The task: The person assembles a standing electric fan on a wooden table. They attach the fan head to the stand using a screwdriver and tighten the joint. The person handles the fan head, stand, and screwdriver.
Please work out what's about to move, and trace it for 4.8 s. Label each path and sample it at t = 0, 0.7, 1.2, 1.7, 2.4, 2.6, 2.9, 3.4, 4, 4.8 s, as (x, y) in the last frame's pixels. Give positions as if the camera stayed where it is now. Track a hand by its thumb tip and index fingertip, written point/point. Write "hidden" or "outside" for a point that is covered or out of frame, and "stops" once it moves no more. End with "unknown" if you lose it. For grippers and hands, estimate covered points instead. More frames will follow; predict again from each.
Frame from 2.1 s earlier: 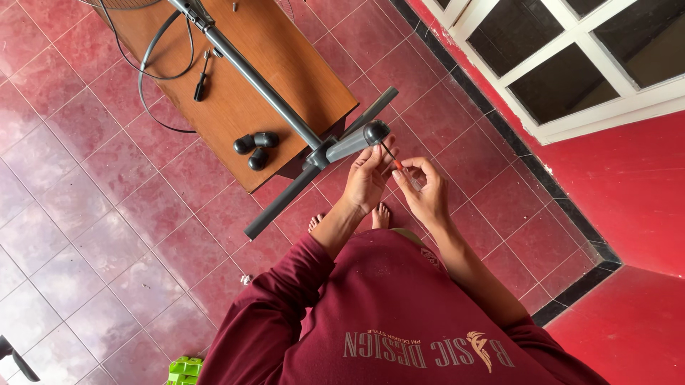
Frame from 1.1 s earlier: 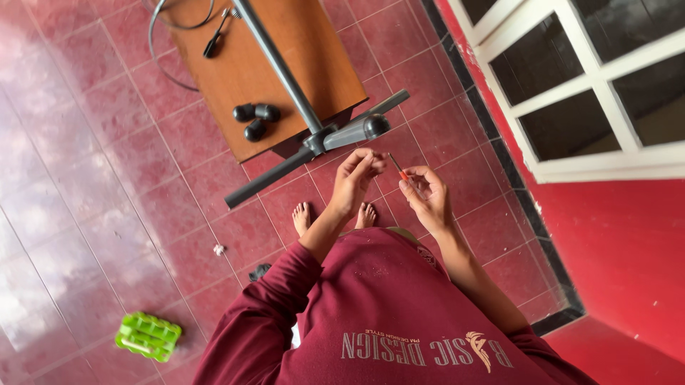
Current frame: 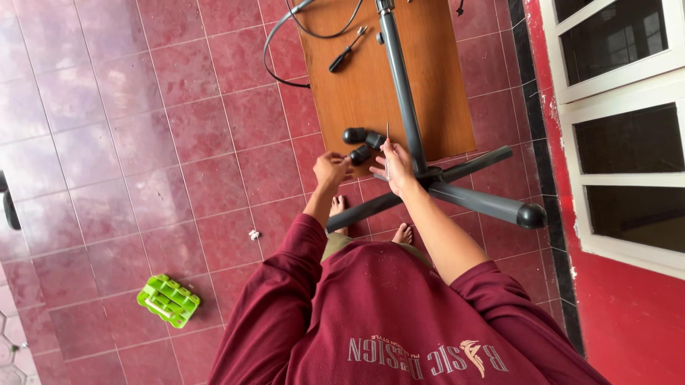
red-handled screwdriver: (389, 145) (394, 149) (426, 162) (508, 173) (456, 170) (459, 168) (458, 164) (464, 166) (464, 166) (475, 160)
black plastic foot cap: (530, 216) (530, 216) (530, 216) (530, 216) (446, 172) (449, 173) (448, 172) (449, 173) (450, 173) (459, 175)
left hand: (349, 156)/(346, 157) (349, 154)/(346, 145) (395, 149)/(377, 123) (473, 200)/(453, 135) (447, 185)/(452, 158) (449, 187)/(455, 158) (447, 189)/(456, 159) (447, 189)/(456, 158) (449, 191)/(458, 159) (439, 196)/(442, 155)
right hand: (387, 142)/(382, 148) (393, 148)/(388, 155) (413, 165)/(420, 173) (473, 177)/(519, 141) (436, 174)/(456, 162) (438, 174)/(459, 162) (436, 174)/(458, 167) (437, 175)/(459, 169) (439, 172)/(461, 167) (436, 195)/(476, 153)

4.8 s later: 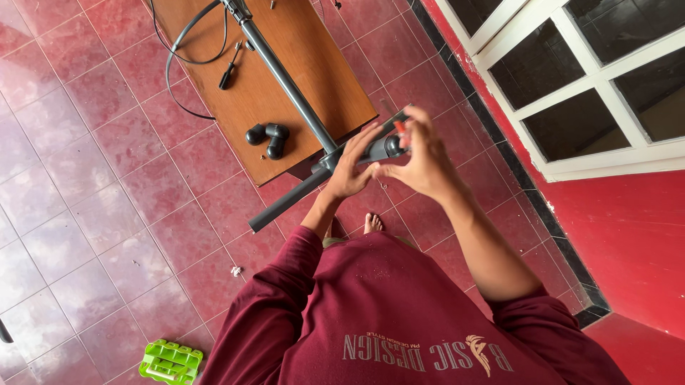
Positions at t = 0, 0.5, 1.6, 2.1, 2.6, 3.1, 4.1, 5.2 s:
red-handled screwdriver: (400, 127) (400, 134) (396, 130) (408, 121) (397, 118) (399, 124) (397, 131) (442, 88)
black plastic foot cap: (395, 145) (389, 153) (403, 151) (404, 152) (396, 150) (398, 152) (395, 150) (410, 122)
left hand: (385, 171)/(377, 129) (392, 166)/(389, 134) (387, 165)/(386, 139) (387, 166)/(386, 140) (387, 161)/(389, 138) (387, 160)/(388, 138) (388, 161)/(389, 140) (374, 157)/(377, 135)
right hand: (373, 172)/(400, 119) (384, 152)/(396, 138) (385, 154)/(403, 143) (383, 161)/(406, 125) (381, 155)/(402, 136) (383, 155)/(404, 140) (387, 156)/(401, 139) (407, 121)/(424, 120)

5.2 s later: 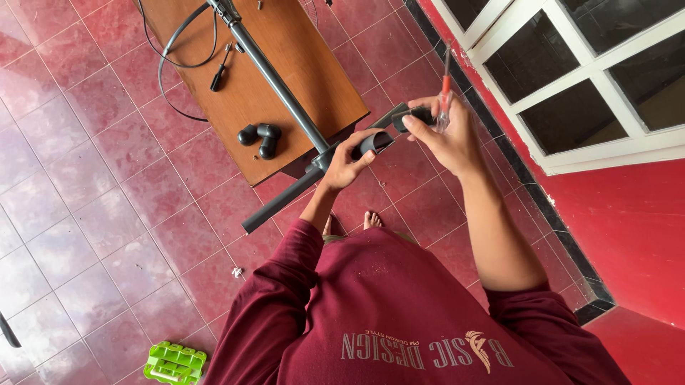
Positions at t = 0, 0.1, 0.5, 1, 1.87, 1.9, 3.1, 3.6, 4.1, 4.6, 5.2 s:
red-handled screwdriver: (446, 86) (448, 85) (423, 92) (327, 104) (324, 148) (324, 147) (328, 162) (347, 171) (340, 172) (337, 170) (334, 168)
black plastic foot cap: (413, 119) (410, 117) (375, 129) (287, 150) (271, 141) (271, 140) (276, 132) (294, 134) (296, 140) (295, 136) (294, 126)
left hand: (377, 155)/(381, 133) (374, 153)/(376, 130) (352, 144)/(344, 106) (295, 145)/(285, 129) (275, 146)/(278, 133) (275, 146)/(278, 132) (277, 147)/(277, 122) (290, 143)/(290, 117) (293, 154)/(303, 130) (290, 151)/(293, 122) (289, 162)/(292, 125)
right hand: (410, 118)/(428, 117) (408, 112)/(421, 109) (382, 129)/(404, 123) (309, 131)/(324, 133) (308, 157)/(313, 161) (308, 157)/(313, 161) (310, 163)/(314, 170) (324, 176)/(335, 181) (318, 176)/(332, 180) (318, 169)/(324, 175) (305, 170)/(324, 166)

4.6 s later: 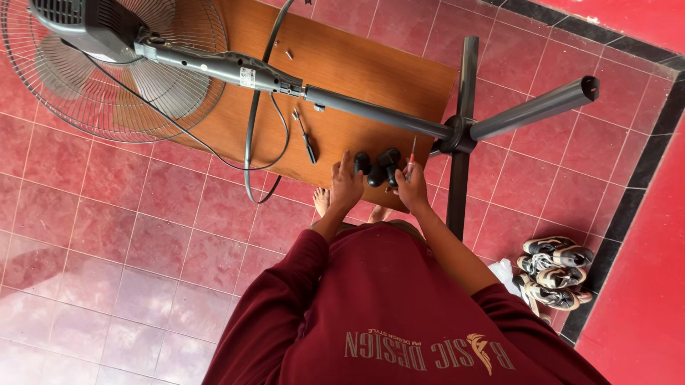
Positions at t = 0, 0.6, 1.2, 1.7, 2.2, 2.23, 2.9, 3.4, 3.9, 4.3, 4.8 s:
red-handled screwdriver: (412, 159) (407, 158) (441, 162) (465, 173) (428, 151) (424, 150) (410, 152) (407, 150) (404, 148) stops
black plastic foot cap: (362, 163) (357, 157) (380, 161) stops
black-handled screwdriver: (308, 144) (308, 144) (308, 144) (308, 144) (308, 144) (308, 144) (356, 148) (367, 150) stops
curved grey fan guard rim strip: (253, 112) (253, 112) (253, 112) (253, 112) (253, 112) (253, 112) (253, 112) (253, 112) (285, 118) (302, 121) (313, 133)
left hand: (362, 174)/(347, 149) (366, 183)/(347, 151) (405, 164)/(390, 131) (384, 146)/(376, 137) (320, 152)/(292, 140) (319, 153)/(291, 141) (358, 159)/(351, 143) (296, 143)/(282, 128) (286, 152)/(277, 127) (299, 149)/(289, 128) (295, 155)/(304, 151)
right hand: (395, 170)/(403, 171) (383, 179)/(397, 163) (419, 172)/(440, 160) (440, 181)/(458, 180) (411, 163)/(427, 149) (408, 162)/(424, 149) (398, 168)/(410, 155) (396, 166)/(407, 156) (392, 164)/(403, 156) stops

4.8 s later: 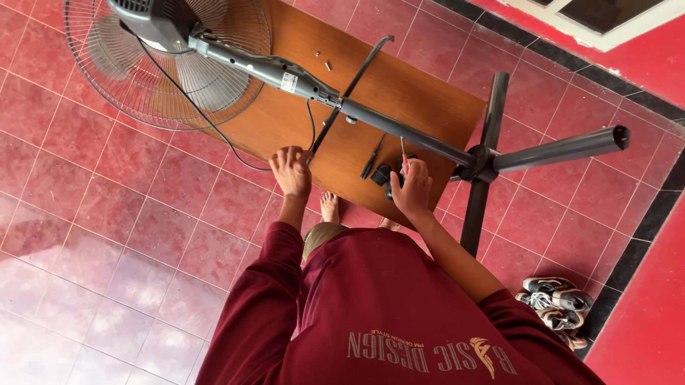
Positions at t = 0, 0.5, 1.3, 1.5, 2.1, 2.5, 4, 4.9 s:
red-handled screwdriver: (405, 159) (402, 161) (415, 161) (417, 162) (416, 169) (401, 167) (412, 173) (429, 174)
black plastic foot cap: (381, 174) (381, 174) (381, 174) (381, 174) (381, 174) (393, 162) hidden (417, 165)
curved grey fan guard rim strip: (321, 137) (331, 139) (348, 137) (377, 128) stops
left hand: (301, 157)/(310, 153) (325, 159)/(319, 151) (345, 167)/(338, 147) (361, 168)/(361, 151) (355, 168)/(354, 150) (384, 159)/(380, 153) (391, 178)/(385, 156) (421, 161)/(420, 151)
right hand: (392, 174)/(403, 168) (391, 174)/(402, 173) (402, 170)/(410, 175) (410, 167)/(412, 177) (411, 174)/(411, 186) (400, 171)/(399, 176) (405, 172)/(409, 168) (413, 191)/(417, 177)

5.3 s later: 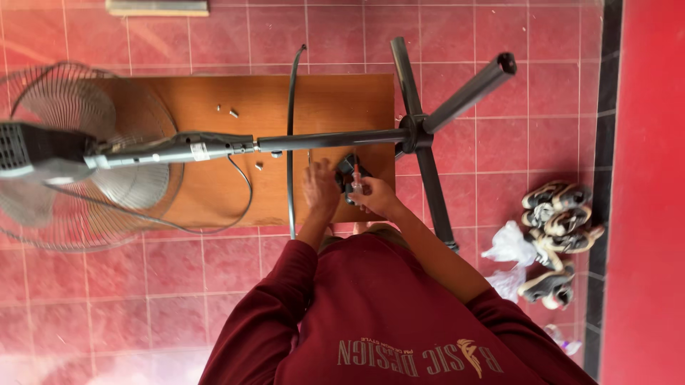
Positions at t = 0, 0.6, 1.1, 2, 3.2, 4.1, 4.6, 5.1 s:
red-handled screwdriver: (356, 176) (338, 177) (324, 173) (306, 176) (302, 177) (244, 174) (221, 148) (224, 143)
black-handled screwdriver: (310, 158) (302, 190) (208, 223) (216, 212) (218, 182) (213, 191) stops
left hand: (334, 173)/(328, 163) (310, 198)/(307, 189) (223, 209)/(240, 218) (222, 195)/(234, 194) (218, 183)/(199, 168) (203, 168)/(185, 120) (197, 150)/(189, 114) (192, 143)/(189, 114)
right hand: (350, 195)/(352, 187) (341, 198)/(348, 195) (321, 194)/(329, 194) (303, 181)/(317, 173) (289, 179)/(308, 175) (241, 179)/(248, 175) (217, 149)/(227, 152) (225, 141)/(226, 153)

